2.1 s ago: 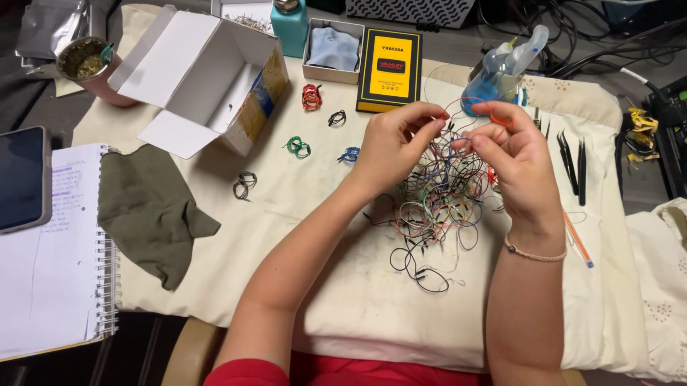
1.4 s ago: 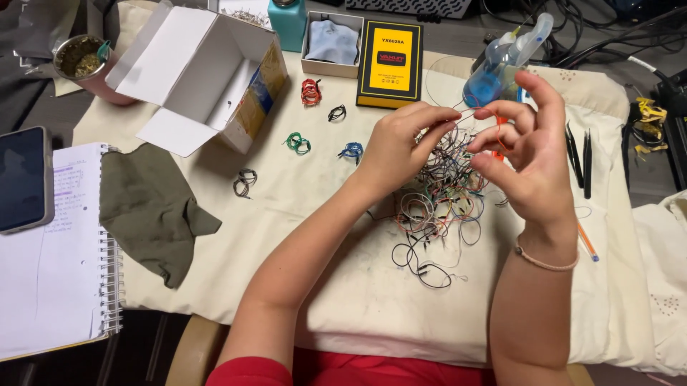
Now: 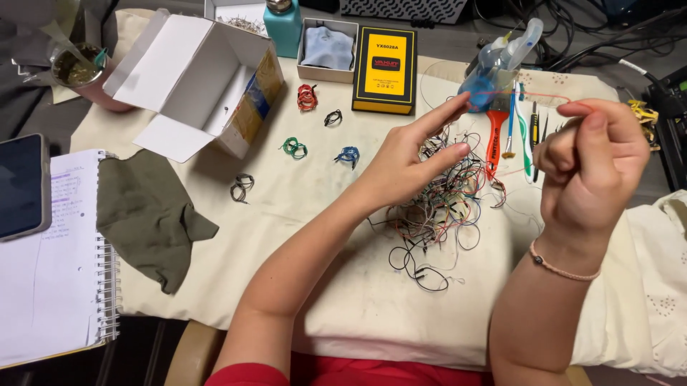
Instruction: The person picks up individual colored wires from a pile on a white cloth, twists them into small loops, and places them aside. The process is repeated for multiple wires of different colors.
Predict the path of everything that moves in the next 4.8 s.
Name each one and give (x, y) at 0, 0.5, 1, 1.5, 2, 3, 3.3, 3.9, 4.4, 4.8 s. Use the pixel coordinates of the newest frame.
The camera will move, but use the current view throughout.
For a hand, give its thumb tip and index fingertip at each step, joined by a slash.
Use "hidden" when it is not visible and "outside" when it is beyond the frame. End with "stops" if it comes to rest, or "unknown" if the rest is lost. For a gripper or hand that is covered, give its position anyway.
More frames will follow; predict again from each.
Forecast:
thin orange wire: (515, 93) (484, 106) (444, 129) (472, 156) (445, 129) (460, 173) (443, 113) (442, 136) (429, 109) (429, 107)
left hand: (465, 150)/(466, 93) (435, 124)/(452, 146) (432, 124)/(450, 99) (468, 174)/(484, 175) (423, 140)/(448, 125) (450, 178)/(466, 189) (444, 131)/(460, 113) (437, 141)/(451, 152) (428, 114)/(450, 116) (432, 116)/(449, 113)
right hand: (596, 112)/(567, 114) (569, 106)/(553, 110) (457, 174)/(451, 166) (491, 127)/(483, 130) (465, 154)/(455, 152) (484, 133)/(477, 140) (442, 150)/(429, 154) (446, 149)/(441, 135) (444, 138)/(451, 132) (432, 158)/(430, 158)

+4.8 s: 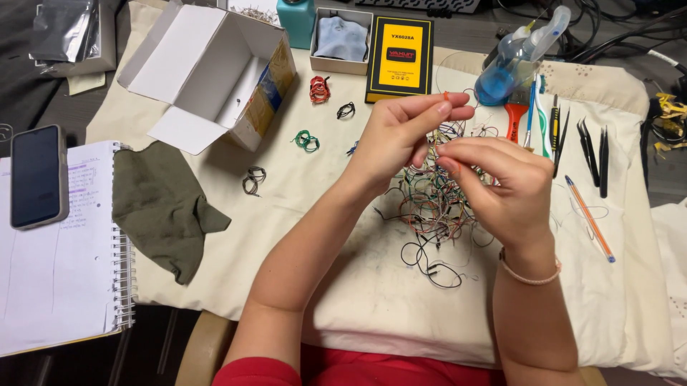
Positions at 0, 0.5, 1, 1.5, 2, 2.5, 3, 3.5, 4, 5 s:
thin orange wire: (445, 99) (476, 175) (460, 157) (466, 134) (459, 130) (461, 121) (458, 125) (460, 124) (458, 116) (460, 115)
left hand: (449, 108)/(466, 105) (470, 179)/(482, 194) (459, 170)/(465, 174) (469, 147)/(468, 137) (457, 134)/(459, 130) (456, 120)/(460, 112) (456, 118)/(462, 117) (455, 118)/(458, 115) stops
right hand: (448, 152)/(446, 152) (491, 120)/(490, 130) (460, 156)/(459, 148) (466, 140)/(473, 134) (468, 127)/(466, 124) (470, 120)/(479, 110) (474, 125)/(480, 110) (446, 146)/(488, 113) (457, 127)/(463, 137) (469, 119)/(469, 110)

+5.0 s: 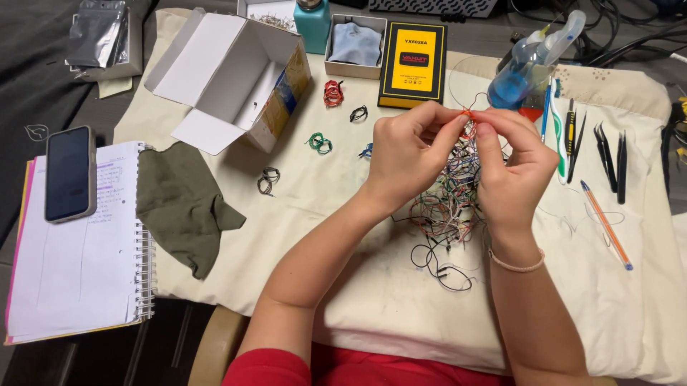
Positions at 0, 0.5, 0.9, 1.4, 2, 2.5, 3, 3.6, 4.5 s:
thin orange wire: (468, 118) (478, 121) (476, 124) (463, 125) (473, 130) (475, 133) (475, 127) (460, 128) (475, 132)
left hand: (460, 119)/(464, 117) (471, 121)/(479, 115) (465, 122)/(476, 112) (456, 118)/(457, 116) (465, 127)/(469, 119) (469, 127)/(473, 130) (464, 117)/(476, 116) (453, 115)/(463, 115) (469, 126)/(472, 129)
right hand: (478, 122)/(478, 113) (486, 125)/(511, 115) (488, 127)/(508, 123) (484, 120)/(479, 121) (490, 123)/(495, 124) (500, 121)/(495, 112) (484, 124)/(475, 129) (454, 141)/(463, 126) (489, 120)/(499, 115)

